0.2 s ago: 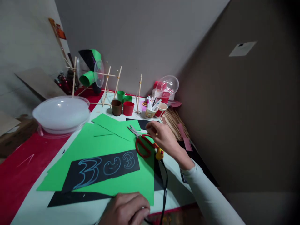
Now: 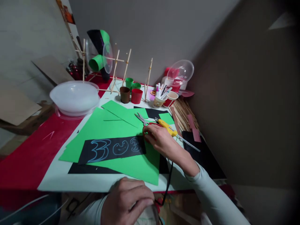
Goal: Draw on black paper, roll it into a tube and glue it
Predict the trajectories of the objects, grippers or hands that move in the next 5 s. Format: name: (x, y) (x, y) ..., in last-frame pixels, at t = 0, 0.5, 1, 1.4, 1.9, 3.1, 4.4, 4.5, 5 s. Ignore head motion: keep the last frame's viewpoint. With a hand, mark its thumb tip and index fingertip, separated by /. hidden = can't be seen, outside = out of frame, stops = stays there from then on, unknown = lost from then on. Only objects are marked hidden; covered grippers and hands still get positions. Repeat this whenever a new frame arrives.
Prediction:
black paper with blue drawings: (113, 149) (114, 148) (117, 151) (115, 154) (116, 156) (118, 162) (148, 127) (147, 127) (136, 131)
left hand: (151, 196)/(154, 206) (118, 190)/(125, 191) (104, 161)/(107, 157) (104, 162)/(107, 161) (103, 169)/(108, 166) (95, 171)/(113, 161) (136, 129)/(136, 124) (134, 131)/(134, 131) (131, 130)/(132, 133)
right hand: (147, 135)/(143, 137) (147, 137)/(141, 140) (146, 140)/(142, 144) (141, 155)/(141, 155) (131, 181)/(135, 154) (139, 185)/(130, 191) (177, 106)/(178, 108) (174, 107)/(176, 109) (146, 125)/(150, 127)

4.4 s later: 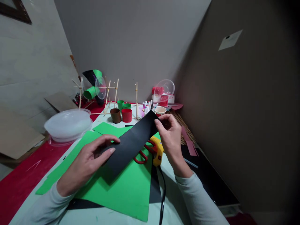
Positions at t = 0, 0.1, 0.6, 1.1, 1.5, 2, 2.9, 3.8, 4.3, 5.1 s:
black paper with blue drawings: (132, 144) (131, 144) (117, 149) (112, 161) (108, 160) (108, 160) (117, 154) (114, 157) (114, 158) (116, 151)
left hand: (115, 147)/(118, 142) (113, 149)/(115, 149) (108, 149)/(110, 152) (106, 146)/(107, 151) (104, 146)/(104, 150) (104, 144)/(104, 150) (98, 138)/(101, 146) (105, 139)/(108, 137) (108, 142)/(108, 142) (110, 141)/(108, 141)
right hand: (156, 119)/(159, 121) (154, 121)/(156, 123) (124, 142)/(128, 144) (118, 147)/(124, 147) (123, 140)/(118, 148) (121, 144)/(120, 147) (125, 140)/(129, 142) (124, 142)/(124, 144) (123, 145)/(122, 146) (126, 140)/(125, 144)

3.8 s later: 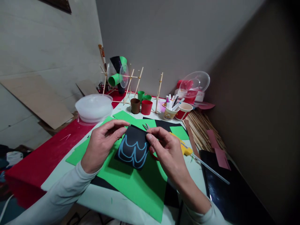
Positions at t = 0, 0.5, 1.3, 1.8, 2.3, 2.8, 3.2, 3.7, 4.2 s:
black paper with blue drawings: (134, 147) (134, 147) (136, 141) (136, 139) (138, 137) (139, 136) (137, 137) (138, 136) (136, 132)
left hand: (128, 127)/(129, 125) (130, 131)/(129, 130) (131, 129)/(128, 129) (130, 130)/(127, 135) (132, 131)/(128, 136) (133, 133)/(125, 140) (133, 133)/(125, 132) (133, 133)/(124, 127) (133, 132)/(121, 126)
right hand: (146, 133)/(145, 136) (145, 136)/(143, 138) (147, 132)/(145, 136) (151, 131)/(148, 131) (152, 130)/(151, 130) (151, 134)/(151, 133) (150, 135)/(150, 133) (151, 130)/(154, 128) (145, 133)/(153, 127)

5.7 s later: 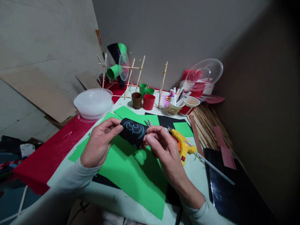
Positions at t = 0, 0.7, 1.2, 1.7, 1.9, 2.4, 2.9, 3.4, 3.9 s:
black paper with blue drawings: (134, 133) (135, 157) (135, 166) (140, 136) (147, 130) (141, 129) (136, 129) (137, 129) (129, 125)
left hand: (127, 125)/(123, 125) (139, 143)/(136, 142) (140, 151)/(136, 144) (116, 120)/(115, 123) (128, 127)/(130, 131) (139, 138)/(136, 130) (133, 134)/(132, 125) (133, 135)/(130, 124) (131, 131)/(128, 120)
right hand: (145, 135)/(146, 133) (146, 135)/(146, 134) (135, 151)/(136, 141) (151, 134)/(156, 131) (159, 130)/(167, 128) (153, 133)/(162, 129) (153, 131)/(154, 130) (158, 128)/(159, 127) (183, 149)/(186, 157)

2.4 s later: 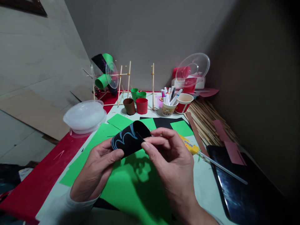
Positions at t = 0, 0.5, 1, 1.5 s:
black paper with blue drawings: (130, 139) (124, 140) (125, 140) (119, 136)
yellow hot glue gun: (190, 147) (190, 147) (190, 147) (181, 144)
left hand: (129, 150)/(127, 140) (122, 146)/(122, 135) (123, 146)/(121, 134) (119, 143)/(118, 130)
right hand: (143, 141)/(152, 135) (142, 140)/(144, 138) (147, 135)/(148, 134) (182, 152)/(187, 161)

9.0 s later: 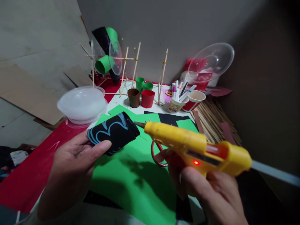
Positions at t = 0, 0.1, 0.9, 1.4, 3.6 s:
black paper with blue drawings: (113, 133) (115, 134) (110, 126) (120, 134) (140, 142)
yellow hot glue gun: (197, 150) (211, 136) (187, 165) (172, 155) (172, 155)
left hand: (116, 141)/(109, 132) (118, 142)/(111, 132) (110, 133)/(109, 120) (120, 143)/(119, 125) (133, 145)/(128, 134)
right hand: (190, 164)/(169, 157) (216, 144)/(185, 146) (184, 173)/(177, 188) (173, 157)/(175, 161) (159, 154)/(159, 162)

